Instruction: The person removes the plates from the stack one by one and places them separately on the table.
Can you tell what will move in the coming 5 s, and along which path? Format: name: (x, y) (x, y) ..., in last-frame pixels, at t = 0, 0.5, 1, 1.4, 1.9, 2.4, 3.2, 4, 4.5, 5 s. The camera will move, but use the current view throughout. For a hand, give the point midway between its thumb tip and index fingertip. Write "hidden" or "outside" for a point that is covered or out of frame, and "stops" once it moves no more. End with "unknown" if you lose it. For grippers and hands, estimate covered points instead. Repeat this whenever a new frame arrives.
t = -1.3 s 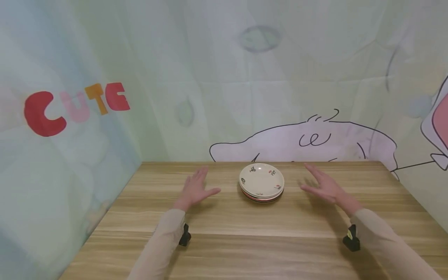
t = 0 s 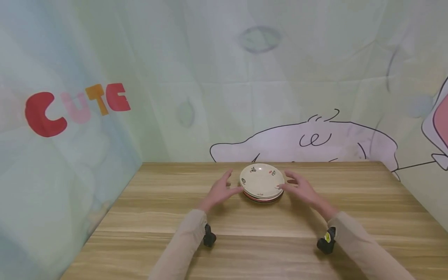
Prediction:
cream plate with small floral motifs: (262, 180) (262, 180) (262, 179) (263, 180) (262, 179) (263, 179) (267, 179) (271, 178) (275, 176) (281, 176)
left hand: (229, 177) (233, 178) (238, 179) stops
right hand: (274, 177) (271, 178) (269, 178) (269, 178) (270, 178) (271, 177) (276, 175) (281, 174) (285, 174) (291, 176)

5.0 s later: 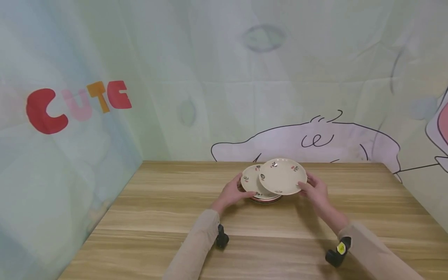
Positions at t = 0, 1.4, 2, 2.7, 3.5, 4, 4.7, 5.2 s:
cream plate with small floral motifs: (283, 177) (302, 182) (312, 186) (313, 190) stops
right hand: (293, 176) (313, 186) (323, 192) (324, 196) (321, 195) (320, 198) (321, 198) (324, 189)

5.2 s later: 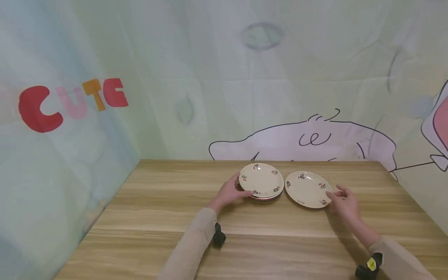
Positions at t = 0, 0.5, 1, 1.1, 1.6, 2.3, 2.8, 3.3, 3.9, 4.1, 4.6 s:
cream plate with small floral motifs: (262, 180) (262, 180) (262, 180) (262, 180) (261, 180) (262, 179) (264, 180) (265, 180) (268, 180) (270, 179) (279, 177)
right hand: (322, 187) (297, 174) (281, 175) (279, 175) (270, 179) (272, 179) (273, 178) (273, 178) (278, 175) (280, 175) (289, 175)

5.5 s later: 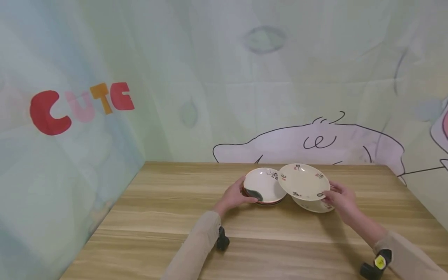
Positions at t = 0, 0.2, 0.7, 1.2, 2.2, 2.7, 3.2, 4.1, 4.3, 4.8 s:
cream plate with small floral motifs: (304, 182) (307, 184) (324, 182) (334, 183) (359, 190) (366, 193) (369, 195) stops
right hand: (315, 186) (318, 189) (335, 188) (345, 191) (371, 201) (379, 203) (382, 204) (380, 205) stops

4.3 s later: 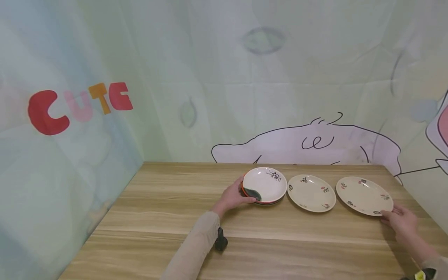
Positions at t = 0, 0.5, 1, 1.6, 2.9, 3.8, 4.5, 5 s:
right hand: (377, 206) (376, 206) (375, 207) (382, 203) (307, 179) (283, 179) (276, 182) (272, 183)

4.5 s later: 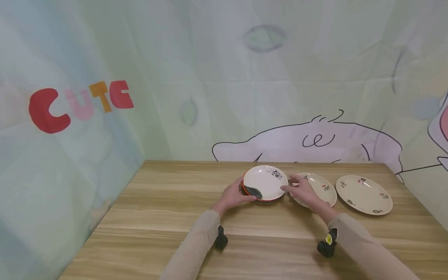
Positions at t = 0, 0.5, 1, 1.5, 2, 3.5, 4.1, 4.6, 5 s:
white plate with green patch and dark floral print: (266, 183) (266, 182) (266, 182) (270, 183) (270, 184) (290, 185) (300, 192) (307, 200) (312, 209)
right hand: (276, 180) (273, 182) (275, 182) (278, 183) (280, 182) (301, 185) (311, 193) (319, 199) (323, 205)

